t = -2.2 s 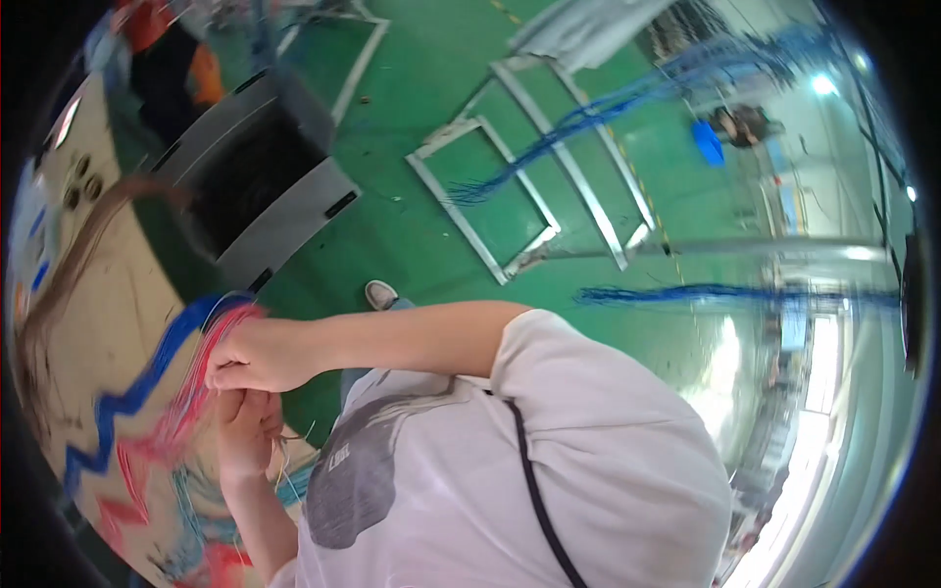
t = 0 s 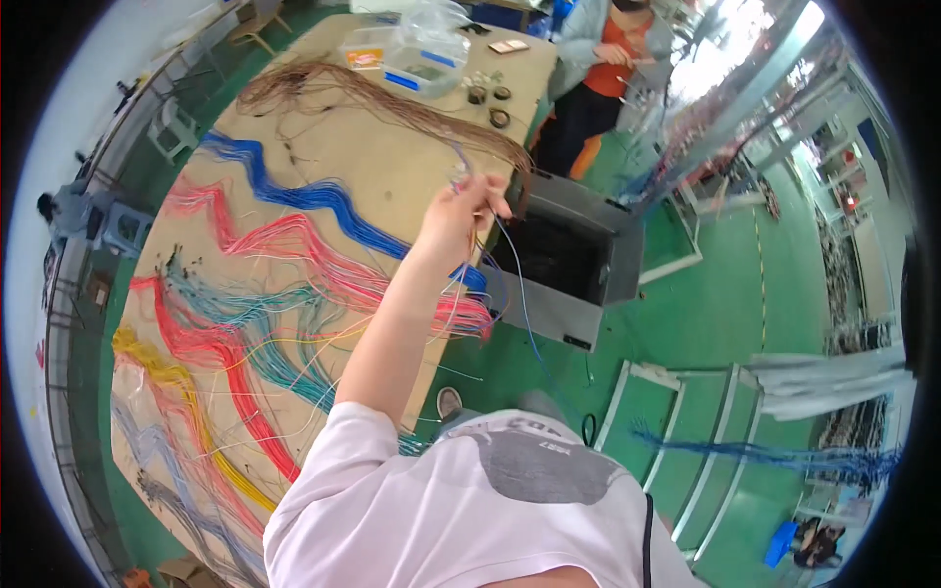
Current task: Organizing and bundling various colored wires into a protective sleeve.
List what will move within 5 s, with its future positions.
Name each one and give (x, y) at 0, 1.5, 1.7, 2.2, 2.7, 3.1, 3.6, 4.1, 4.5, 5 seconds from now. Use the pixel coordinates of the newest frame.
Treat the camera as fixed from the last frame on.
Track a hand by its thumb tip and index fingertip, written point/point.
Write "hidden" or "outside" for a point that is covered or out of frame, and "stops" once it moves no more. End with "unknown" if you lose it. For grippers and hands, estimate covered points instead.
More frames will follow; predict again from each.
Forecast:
black protective sleeve: hidden hidden (554, 267) (607, 171) (598, 128) (627, 169) (663, 168) (663, 142) (642, 126) (641, 142)
bunch of multicolored wires: (468, 257) (518, 306) (535, 311) (548, 235) (483, 275) (463, 274) (476, 260) (465, 253) (458, 260) (448, 255)
left hand: (473, 180)/(489, 186) (515, 297)/(519, 312) (537, 306)/(541, 320) (584, 235)/(592, 248) (546, 243)/(551, 260) (518, 229)/(531, 243) (504, 196)/(519, 209) (544, 210)/(547, 200) (559, 222)/(563, 218) (543, 213)/(537, 204)
right hand: (651, 510)/(664, 501) (554, 294)/(556, 290) (548, 273)/(545, 275) (587, 220)/(566, 225) (552, 234)/(545, 240) (619, 152)/(602, 159) (546, 193)/(548, 200) (615, 156)/(605, 159) (602, 154)/(596, 166) (594, 155)/(584, 166)

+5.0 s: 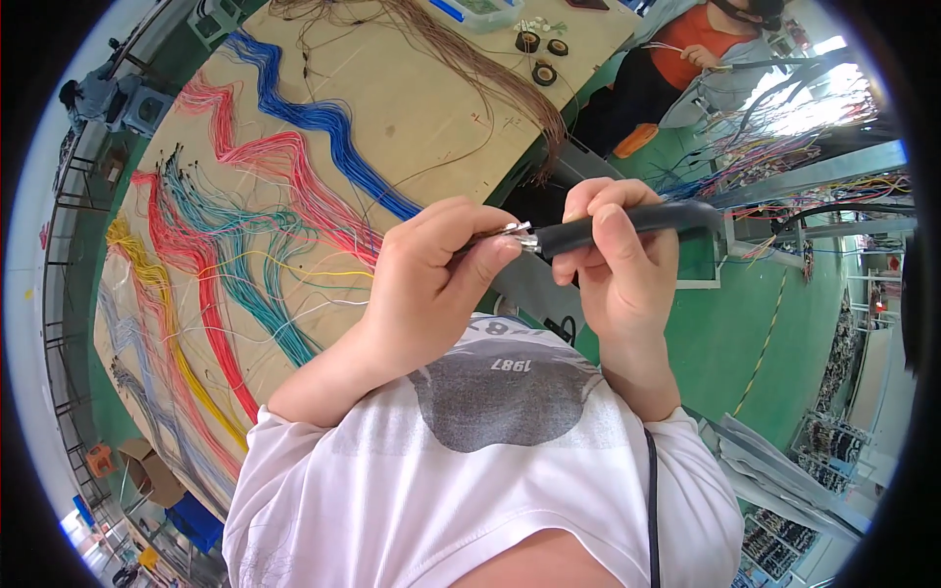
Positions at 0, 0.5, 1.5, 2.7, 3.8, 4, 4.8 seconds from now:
black protective sleeve: (691, 216) (696, 220) (725, 243) (681, 234) (681, 205) (661, 202) (656, 207)
bunch of multicolored wires: (370, 279) (373, 285) (377, 306) (356, 297) (389, 298) (396, 299) (371, 293)
left hand: (514, 253)/(512, 237) (516, 246)/(514, 230) (525, 278)/(524, 271) (514, 266)/(516, 281) (512, 247)/(525, 237) (507, 239)/(518, 209) (485, 232)/(497, 236)
right hand: (613, 206)/(594, 211) (599, 220)/(603, 199) (592, 241)/(602, 227) (567, 271)/(581, 240) (547, 223)/(546, 211) (536, 222)/(529, 215) (588, 199)/(566, 192)

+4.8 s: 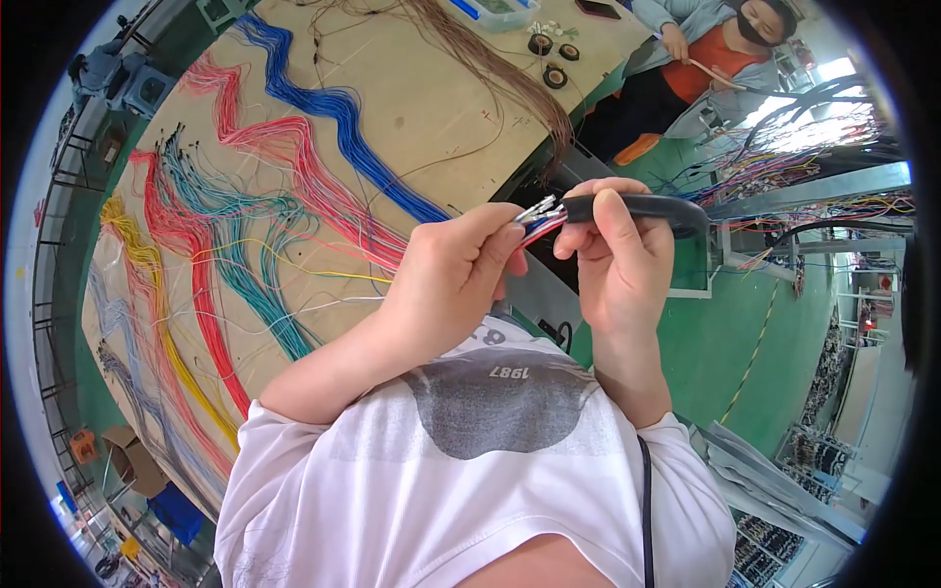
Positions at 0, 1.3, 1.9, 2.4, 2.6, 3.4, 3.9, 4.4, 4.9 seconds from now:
black protective sleeve: (679, 212) (690, 260) (719, 241) (693, 259) (712, 252) (684, 234) (699, 238) (661, 203) (685, 211)
bunch of multicolored wires: (390, 279) (404, 281) (409, 277) (414, 276) (412, 267) (398, 286) (398, 273) (402, 270) (389, 263)
left hand: (513, 224)/(522, 229) (545, 250)/(558, 217) (549, 259)/(569, 223) (552, 263)/(576, 222) (542, 274)/(584, 238) (544, 202)/(570, 200) (543, 146)/(579, 194) (546, 230)/(546, 232) (543, 242)/(538, 241)
right hand: (616, 199)/(594, 190) (638, 241)/(636, 208) (616, 228)/(612, 214) (640, 241)/(626, 218) (633, 242)/(616, 226) (558, 256)/(561, 232) (536, 244)/(558, 228) (634, 195)/(608, 198) (647, 205)/(618, 202)

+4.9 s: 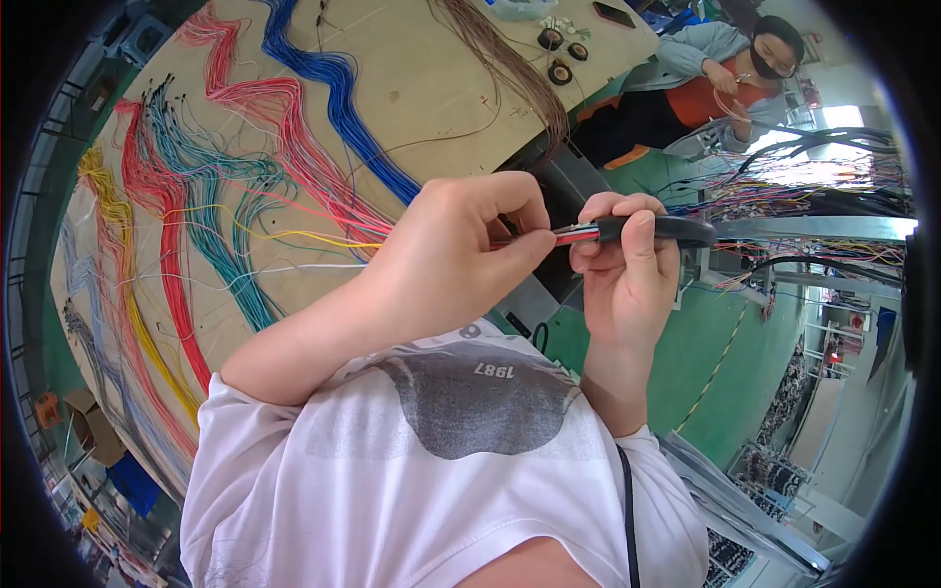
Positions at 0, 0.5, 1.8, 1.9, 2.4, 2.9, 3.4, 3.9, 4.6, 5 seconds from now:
black protective sleeve: (691, 231) (693, 239) (807, 360) (808, 364) (796, 360) (806, 339) (772, 329) (788, 313) (885, 212) (890, 187)
bunch of multicolored wires: (375, 243) (402, 249) (699, 289) (701, 292) (730, 295) (718, 310) (669, 289) (669, 283) (752, 393) (789, 390)
left hand: (543, 240)/(537, 238) (575, 242)/(564, 243) (617, 293)/(590, 302) (636, 302)/(608, 308) (681, 306)/(648, 324) (673, 304)/(694, 288) (674, 294)/(660, 298) (651, 287)/(632, 297) (721, 122)/(722, 101) (629, 41)/(622, 47)
right hand: (654, 218)/(624, 210) (627, 229)/(608, 221) (801, 349)/(793, 341) (798, 342)/(793, 330) (792, 336)/(785, 321) (797, 341)/(782, 348) (773, 303)/(747, 316) (788, 297)/(757, 312) (890, 403)/(860, 392) unknown

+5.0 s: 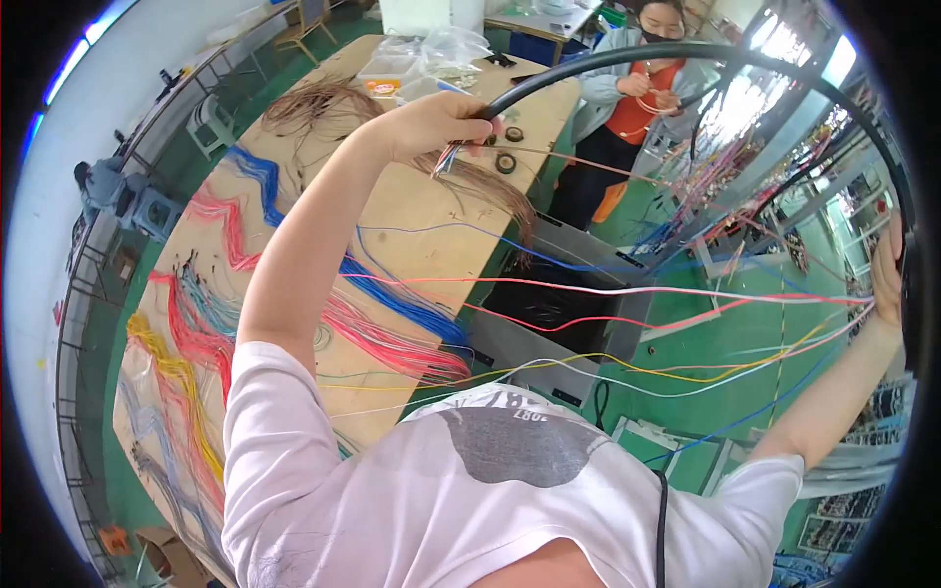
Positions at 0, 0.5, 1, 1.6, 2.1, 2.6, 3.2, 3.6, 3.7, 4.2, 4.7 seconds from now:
black protective sleeve: (735, 54) (689, 17) (509, 72) (665, 159) hidden (790, 8) (794, 77) (817, 121) (825, 128) (823, 118) (788, 102)
bunch of multicolored wires: (765, 323) (738, 336) (697, 317) (837, 437) hidden hidden (886, 171) hidden hidden (879, 141) (843, 130)
black-sleeved wire harness: hidden hidden hidden (811, 144) (811, 144) (811, 144) (811, 144) (811, 144) (819, 134) hidden (795, 118)
left hand: (494, 127)/(495, 133) outside (178, 91)/(185, 96) outside/(239, 8) unknown

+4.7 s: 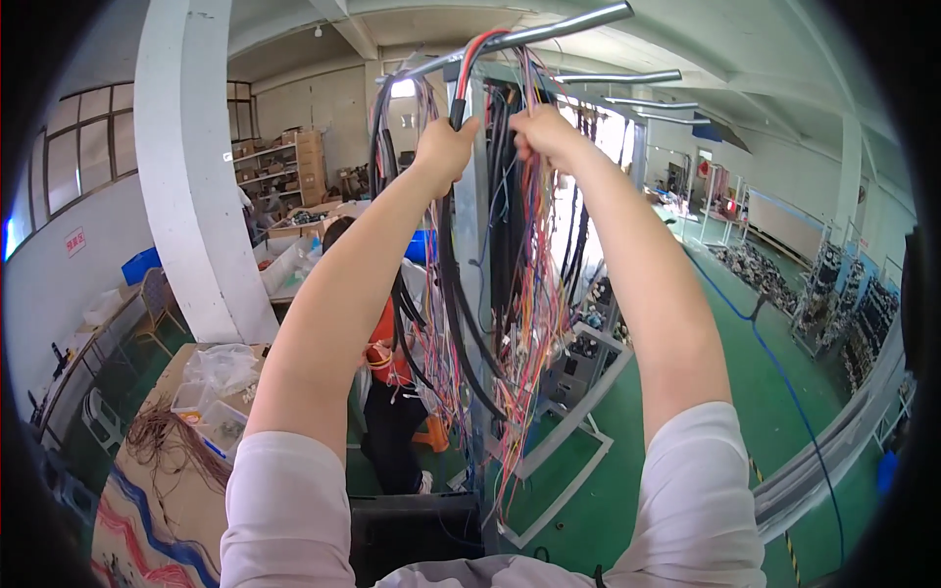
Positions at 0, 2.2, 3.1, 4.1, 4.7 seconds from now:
left hand: (481, 124)/(468, 139) (510, 418)/(510, 425) outside outside outside
right hand: (510, 117)/(510, 131) (657, 565)/(659, 564) (469, 507)/(470, 505) (275, 500)/(279, 498) (267, 491)/(269, 487)

